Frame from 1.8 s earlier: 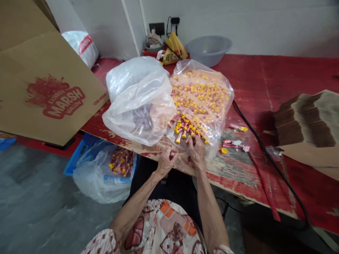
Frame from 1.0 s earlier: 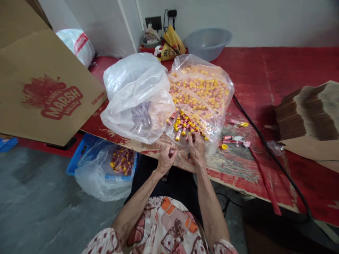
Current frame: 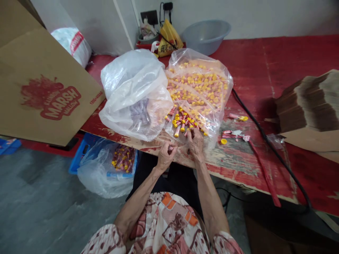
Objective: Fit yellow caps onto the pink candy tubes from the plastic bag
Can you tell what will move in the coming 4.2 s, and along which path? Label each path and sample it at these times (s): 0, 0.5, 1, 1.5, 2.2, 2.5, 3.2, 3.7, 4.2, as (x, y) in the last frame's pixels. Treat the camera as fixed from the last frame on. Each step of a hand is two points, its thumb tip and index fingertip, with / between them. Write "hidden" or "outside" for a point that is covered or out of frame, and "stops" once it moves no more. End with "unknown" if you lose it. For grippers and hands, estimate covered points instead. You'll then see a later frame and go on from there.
left hand: (176, 146)/(174, 147) (176, 146)/(174, 148) (177, 146)/(174, 147) (177, 147)/(174, 148) (175, 146)/(172, 143) stops

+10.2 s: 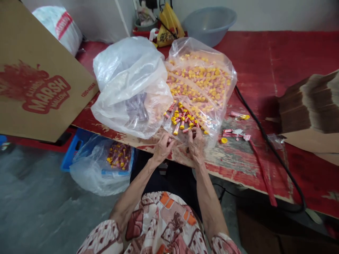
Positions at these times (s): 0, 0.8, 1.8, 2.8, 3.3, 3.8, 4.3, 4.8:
pink candy tube with yellow cap: (177, 128) (177, 128) (177, 128) (171, 136) (120, 158) hidden hidden hidden
pink candy tube with yellow cap: (187, 130) (185, 132) (185, 134) (186, 135) (176, 136) (177, 134) (175, 129) (181, 136)
left hand: (174, 138)/(172, 138) (176, 138)/(173, 138) (177, 137)/(176, 138) (169, 139)/(170, 140) (121, 157)/(120, 156) (140, 118)/(137, 114) (159, 134)/(159, 127) (162, 135)/(164, 128)
right hand: (189, 129)/(187, 132) (188, 131)/(187, 135) (188, 131)/(188, 135) (187, 131)/(190, 136) (178, 134)/(180, 137) (180, 133)/(180, 136) (180, 128)/(179, 132) (184, 134)/(183, 138)

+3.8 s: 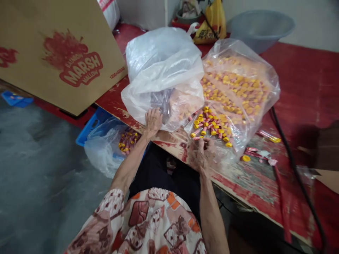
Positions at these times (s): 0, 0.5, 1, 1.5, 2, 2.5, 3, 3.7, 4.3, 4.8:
small clear plastic sleeve: hidden (182, 131) (185, 134) (190, 138) hidden hidden hidden hidden hidden hidden
left hand: (162, 112)/(160, 108) (181, 133)/(182, 127) (183, 135)/(185, 128) (194, 140)/(191, 139) (195, 145)/(200, 145) (194, 141)/(200, 136) (201, 147)/(206, 147) (201, 145)/(205, 144) (202, 143)/(208, 144) (197, 141)/(203, 144)
right hand: (202, 138)/(200, 141) (206, 134)/(202, 137) (207, 140)/(202, 143) (199, 141)/(195, 145) (213, 149)/(208, 148) (211, 149)/(205, 147) (210, 149)/(208, 145) (209, 149)/(205, 145) (210, 149)/(207, 144) (209, 147)/(206, 142)

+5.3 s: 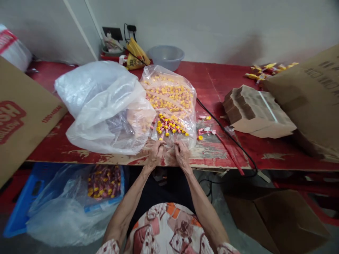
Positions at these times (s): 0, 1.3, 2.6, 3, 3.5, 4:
left hand: (161, 146)/(165, 145) (153, 144)/(156, 143) (130, 163)/(125, 156) (166, 139)/(168, 137) (167, 144)/(170, 142) (166, 144)/(166, 142)
right hand: (176, 145)/(172, 144) (158, 137)/(159, 133) (166, 143)/(169, 134) (173, 145)/(173, 135) (174, 145)/(171, 144) (176, 143)/(172, 141)

